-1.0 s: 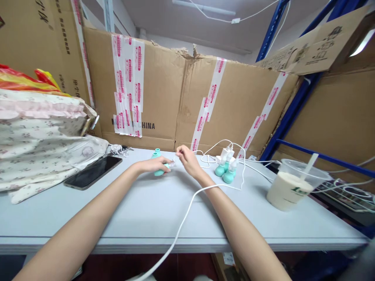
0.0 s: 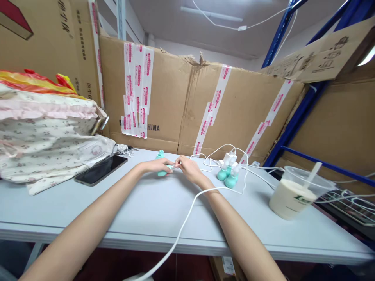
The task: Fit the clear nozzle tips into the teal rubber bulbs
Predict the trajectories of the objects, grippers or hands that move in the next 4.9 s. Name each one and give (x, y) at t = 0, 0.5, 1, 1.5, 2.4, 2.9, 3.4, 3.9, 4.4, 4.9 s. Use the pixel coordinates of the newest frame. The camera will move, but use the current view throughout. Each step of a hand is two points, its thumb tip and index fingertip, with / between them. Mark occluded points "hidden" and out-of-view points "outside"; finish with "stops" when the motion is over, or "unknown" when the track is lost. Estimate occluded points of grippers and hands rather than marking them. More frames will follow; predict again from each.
teal rubber bulb: (163, 173) (161, 172) (152, 154) (148, 150) (168, 153) (153, 140) (156, 143) (146, 146) (149, 154) (151, 155)
clear nozzle tip: (173, 166) (173, 165) (156, 142) (153, 141) (175, 151) (181, 142) (174, 158) (166, 164) stops
left hand: (174, 172)/(175, 173) (171, 171)/(174, 169) (159, 147)/(157, 143) (156, 143)/(154, 142) (174, 156)/(172, 154) (162, 142)/(160, 142) (162, 142)/(159, 137) (152, 146)/(149, 142) (154, 151)/(151, 147) (155, 157)/(153, 152)
right hand: (177, 163)/(177, 165) (198, 144)/(198, 149) (172, 162)/(174, 162) (170, 163)/(169, 164) (175, 151)/(176, 149) (185, 145)/(183, 137) (171, 158)/(171, 155) (166, 166)/(164, 159) (173, 159)/(176, 158) (179, 157)/(179, 157)

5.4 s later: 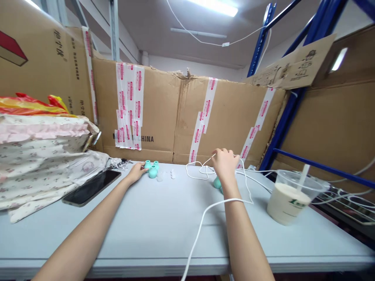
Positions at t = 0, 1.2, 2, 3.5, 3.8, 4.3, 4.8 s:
teal rubber bulb: (217, 183) (159, 170) (158, 165) (159, 168) (160, 169) hidden hidden
left hand: (151, 169)/(151, 167) (172, 166)/(172, 157) (168, 163)/(168, 159) (166, 166)/(166, 163) (166, 167)/(167, 163) (165, 168)/(167, 164) (163, 167)/(167, 164)
right hand: (215, 156)/(214, 156) (178, 155)/(175, 152) (171, 161)/(171, 159) (170, 165)/(168, 162) stops

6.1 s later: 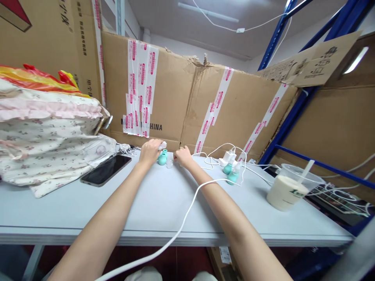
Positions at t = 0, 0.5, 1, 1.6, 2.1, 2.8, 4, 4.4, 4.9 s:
teal rubber bulb: hidden hidden hidden (162, 149) (174, 155) (177, 164) (177, 163) (177, 165) (162, 147)
clear nozzle tip: (163, 145) (163, 146) (178, 157) (165, 146) (176, 149) (184, 164) (184, 162) (184, 163) (168, 141)
left hand: (163, 146)/(163, 144) (162, 147)/(164, 145) (180, 157)/(182, 156) (172, 148)/(168, 149) (180, 156)/(178, 151) (184, 169)/(184, 168) (184, 168)/(185, 166) (183, 169)/(185, 165) (171, 146)/(169, 145)
right hand: (176, 159)/(175, 159) (176, 151)/(176, 152) (182, 160)/(178, 155) (183, 167)/(184, 165) (188, 157)/(185, 152) (183, 162)/(185, 162) (185, 162)/(186, 162) (184, 162)/(184, 163) (192, 150)/(191, 154)

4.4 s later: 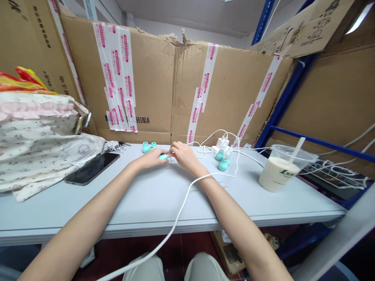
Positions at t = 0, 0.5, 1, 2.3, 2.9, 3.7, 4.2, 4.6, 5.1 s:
teal rubber bulb: (163, 157) (146, 140) (142, 137) (146, 141) (151, 141) (147, 141) (156, 145) (153, 140) (140, 143)
clear nozzle tip: (170, 155) (152, 134) (147, 131) (152, 136) (156, 136) (152, 136) (162, 144) (159, 139) (162, 150)
left hand: (169, 161)/(173, 156) (154, 139)/(155, 137) (149, 136)/(149, 133) (154, 142)/(153, 137) (158, 142)/(158, 133) (154, 142)/(154, 136) (159, 147)/(161, 136) (157, 141)/(156, 143) (145, 142)/(144, 140)
right hand: (170, 153)/(170, 154) (177, 140)/(177, 144) (163, 153)/(164, 153) (164, 152)/(165, 152) (165, 144)/(164, 144) (164, 156)/(166, 155) (160, 139)/(160, 140) (159, 139)/(157, 136) (160, 157)/(160, 151)

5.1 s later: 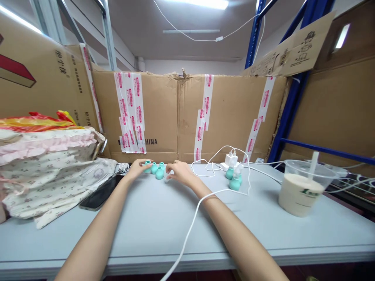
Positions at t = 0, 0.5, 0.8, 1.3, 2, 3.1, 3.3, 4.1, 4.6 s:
teal rubber bulb: (148, 165) (150, 173) (151, 173) (151, 174) (150, 175) (152, 175) (152, 175) hidden hidden
teal rubber bulb: (234, 185) (234, 185) (234, 185) (234, 185) (233, 185) (169, 170) (170, 172) (164, 168) (164, 170)
left hand: (152, 163)/(152, 161) (154, 174)/(153, 168) (155, 174)/(152, 170) (154, 172)/(152, 168) (154, 173)/(153, 167) (178, 167)/(176, 169) (180, 170)/(176, 170) (173, 166)/(171, 162) (169, 167)/(168, 163)
right hand: (167, 179)/(168, 172) (165, 182)/(165, 172) (175, 162)/(176, 159) (231, 153)/(232, 153) (235, 172)/(231, 170) (181, 157)/(180, 156) (187, 156)/(182, 157) (176, 159)/(176, 159) (171, 165)/(170, 168)

